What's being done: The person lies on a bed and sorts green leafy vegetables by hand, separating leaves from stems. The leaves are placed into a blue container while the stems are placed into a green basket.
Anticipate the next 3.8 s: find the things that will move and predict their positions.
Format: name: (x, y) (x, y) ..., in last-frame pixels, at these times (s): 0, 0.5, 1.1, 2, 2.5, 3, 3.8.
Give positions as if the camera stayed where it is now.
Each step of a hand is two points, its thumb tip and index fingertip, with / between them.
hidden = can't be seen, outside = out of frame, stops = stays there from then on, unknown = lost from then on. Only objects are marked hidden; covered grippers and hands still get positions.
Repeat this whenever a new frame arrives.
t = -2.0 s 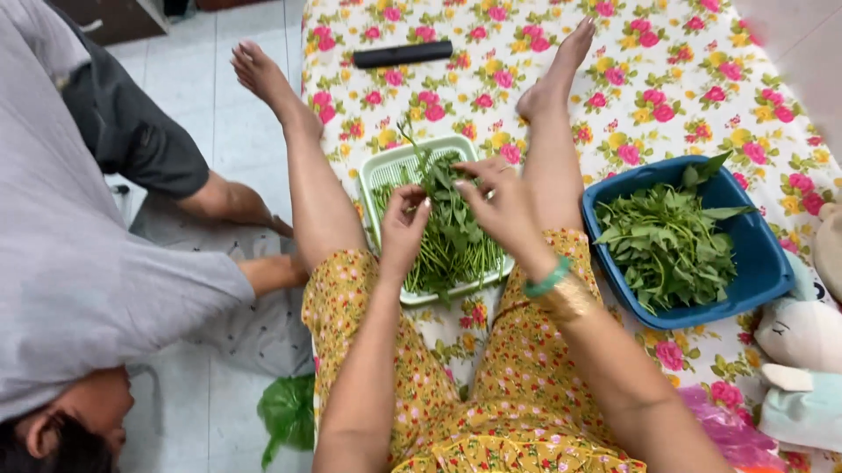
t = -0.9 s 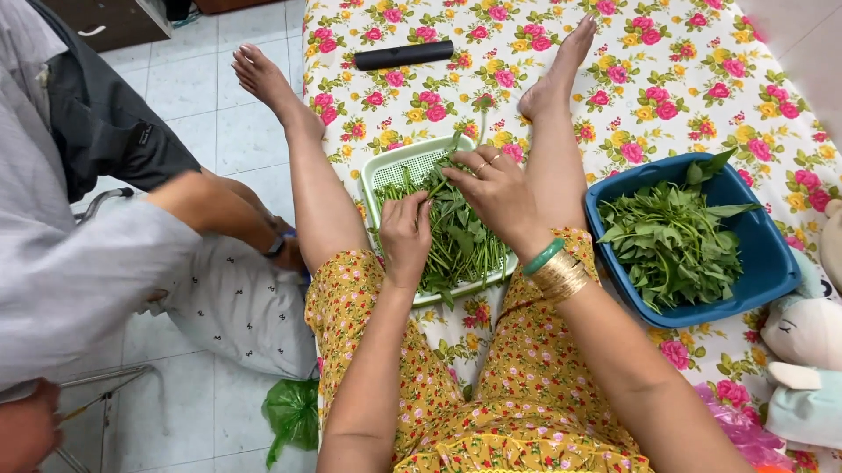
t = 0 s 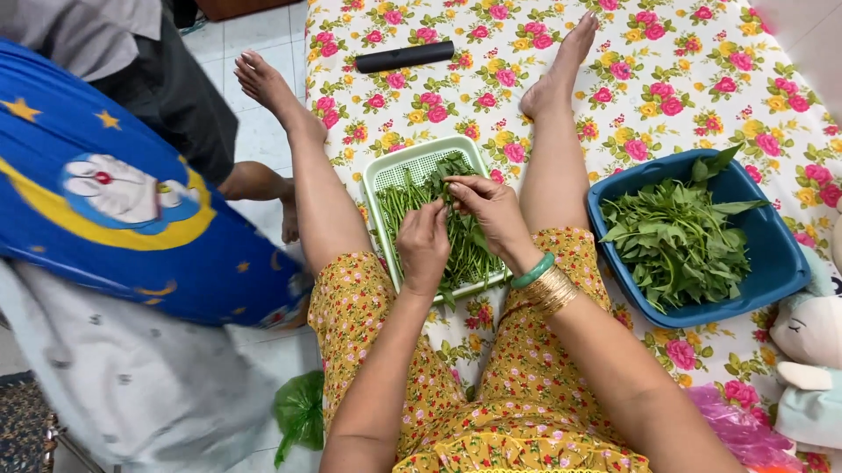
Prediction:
leafy green sprig: (447, 201) (448, 198) (464, 194) (452, 201) (455, 202) (443, 200) (458, 202)
left hand: (442, 211)/(443, 209) (429, 209)/(431, 204) (466, 221)/(465, 218) (438, 203)/(440, 197) (450, 212)/(451, 203) (437, 212)/(436, 204) (451, 212)/(464, 209)
right hand: (448, 186)/(446, 176) (458, 185)/(456, 175) (466, 165)/(470, 150) (458, 193)/(458, 182) (457, 196)/(457, 187) (443, 193)/(442, 180) (464, 196)/(457, 191)

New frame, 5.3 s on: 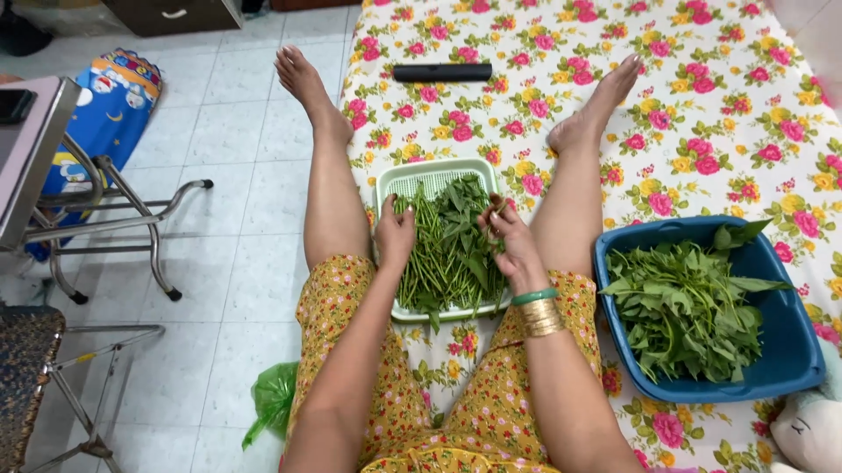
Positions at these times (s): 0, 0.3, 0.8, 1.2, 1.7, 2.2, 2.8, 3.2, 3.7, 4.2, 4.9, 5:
leafy green sprig: hidden hidden (455, 215) (464, 221) (458, 220) (455, 220) (444, 227) (442, 231) (446, 231) (447, 230) (461, 227) (465, 223)
left hand: (411, 214)/(397, 198) (416, 210)/(401, 193) (439, 219)/(442, 207) (455, 226)/(459, 221) (449, 228)/(453, 223) (446, 228)/(449, 223) (437, 229)/(443, 226) (436, 231)/(444, 224) (440, 234)/(447, 229) (445, 235)/(450, 231) stops
right hand: (493, 217)/(495, 200) (476, 220)/(481, 199) (466, 217)/(469, 203) (470, 218)/(465, 212) (472, 219)/(456, 216) (470, 219)/(454, 217) (459, 225)/(445, 224) (457, 227)/(441, 224) (449, 231)/(442, 225) (454, 229)/(448, 223) (491, 212)/(482, 207) (500, 209)/(490, 204)

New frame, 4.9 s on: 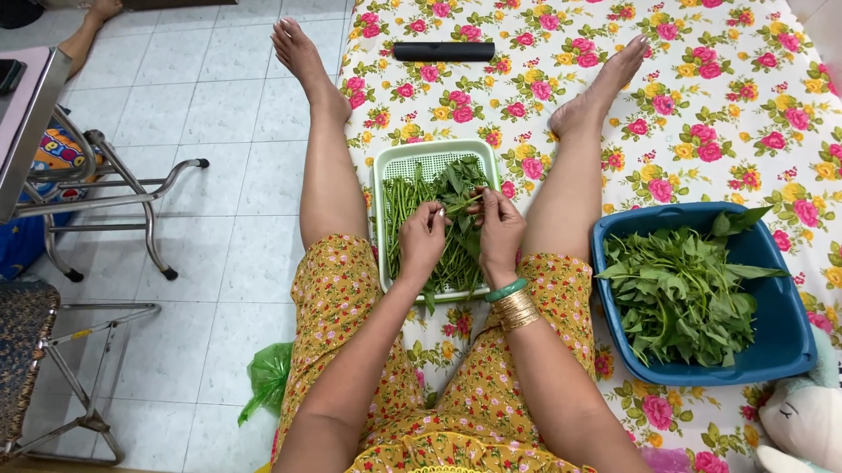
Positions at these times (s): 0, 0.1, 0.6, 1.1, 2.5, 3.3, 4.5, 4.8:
leafy green sprig: (459, 206) (463, 203) (511, 189) (489, 187) hidden hidden hidden hidden
leafy green sprig: hidden hidden hidden hidden (431, 192) (429, 195) (446, 193) (482, 201)
left hand: (441, 217)/(447, 214) (438, 218)/(445, 215) (408, 214)/(415, 206) (409, 212)/(415, 201) (427, 197)/(430, 189) (420, 196)/(421, 192) (411, 198)/(410, 186) (395, 190)/(392, 175)
right hand: (489, 191)/(480, 185) (499, 188)/(489, 183) (533, 180)/(521, 176) (481, 195)/(492, 174) (447, 204)/(437, 154) (435, 198)/(445, 186) (466, 186)/(476, 175) (474, 185)/(484, 171)

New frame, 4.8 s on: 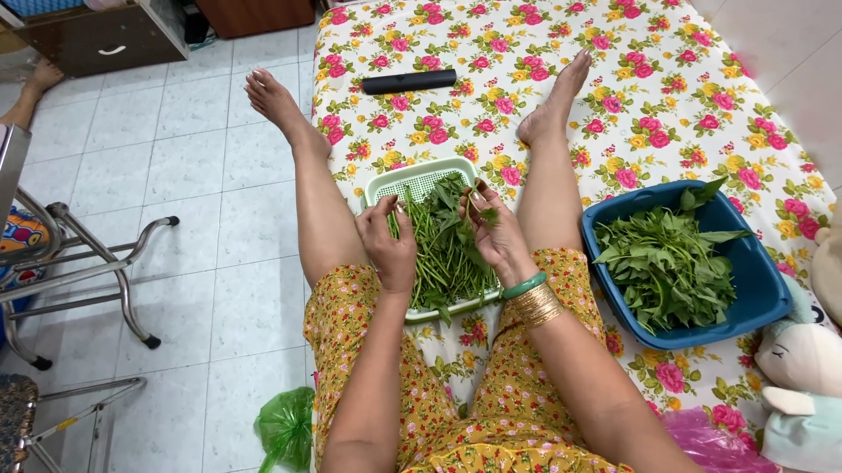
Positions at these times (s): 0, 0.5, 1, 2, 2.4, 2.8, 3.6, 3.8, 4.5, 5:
leafy green sprig: (482, 210) (611, 227) hidden hidden hidden hidden hidden hidden hidden hidden
left hand: (400, 213)/(396, 199) (405, 233)/(405, 224) (410, 233)/(408, 221) (435, 248)/(428, 241) (426, 236)/(424, 232) (432, 246)/(427, 241) (490, 240)/(480, 228) (483, 243)/(476, 229) (440, 221)/(451, 210) (443, 220)/(448, 213)
right hand: (472, 196)/(478, 183) (609, 202)/(627, 186) (622, 229)/(641, 209) (491, 211)/(492, 200) (485, 216)/(488, 211) (478, 199)/(482, 193) (485, 175)/(492, 162) (481, 176)/(485, 166) (528, 178)/(522, 167) (487, 200)/(477, 189)

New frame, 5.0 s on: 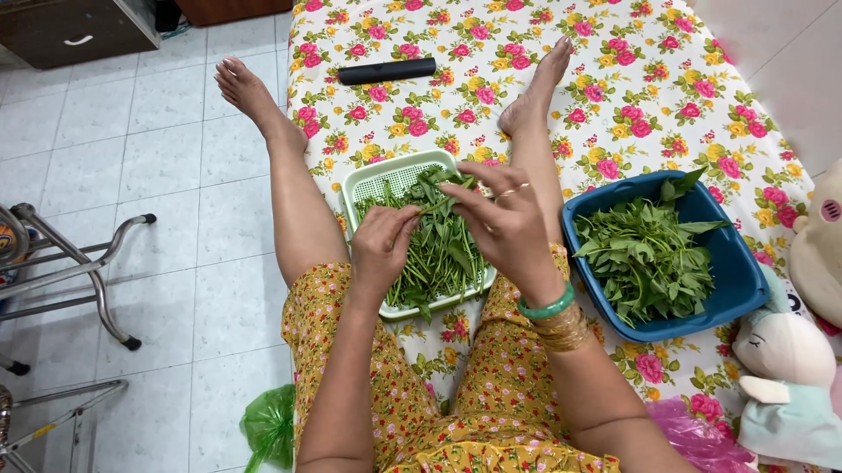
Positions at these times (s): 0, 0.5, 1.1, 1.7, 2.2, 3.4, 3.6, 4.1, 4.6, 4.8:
leafy green sprig: (441, 197) (430, 209) (439, 212) (455, 201) (477, 190) (493, 211) stops
left hand: (414, 220)/(420, 212) (419, 216)/(418, 212) (430, 224)/(431, 218) (431, 223)/(431, 220) (391, 217)/(377, 204) (425, 225)/(427, 220) (424, 224)/(427, 220) (422, 226)/(425, 221) (423, 232)/(424, 229) (424, 233)/(424, 230)
right hand: (456, 200)/(445, 189) (433, 210)/(431, 202) (439, 205)/(434, 196) (486, 178)/(483, 169) (473, 193)/(474, 174) (441, 215)/(432, 209) (441, 216)/(432, 212) (441, 217)/(430, 213) (440, 222)/(425, 219) (439, 225)/(424, 221)

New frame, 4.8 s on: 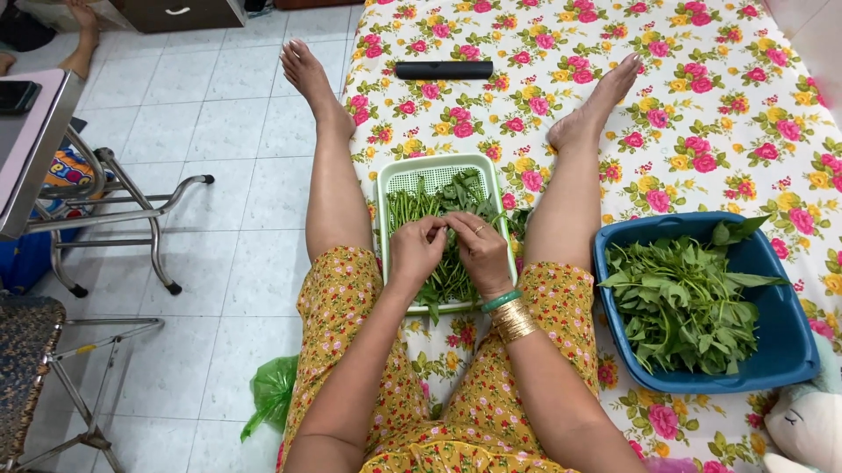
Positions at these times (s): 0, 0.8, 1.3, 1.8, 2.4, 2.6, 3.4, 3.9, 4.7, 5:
leafy green sprig: (446, 222) (446, 226) (456, 223) (500, 202) hidden hidden hidden hidden hidden hidden
leafy green sprig: hidden hidden hidden hidden (449, 210) (450, 222) (434, 210) (423, 209) (427, 206) (432, 206)
left hand: (444, 232)/(445, 229) (444, 235)/(447, 233) (440, 238)/(443, 236) (418, 228)/(421, 226) (433, 227)/(434, 212) (444, 226)/(447, 212) (423, 209)/(427, 204) (417, 208)/(419, 202) (423, 211)/(423, 206) (423, 213)/(425, 209)
right hand: (460, 227)/(445, 221) (454, 226)/(443, 219) (479, 215)/(468, 207) (520, 197)/(513, 191) (466, 214)/(465, 197) (453, 221)/(457, 197) (438, 209)/(437, 197) (426, 209)/(426, 197) (424, 211)/(428, 189) (432, 211)/(433, 190)

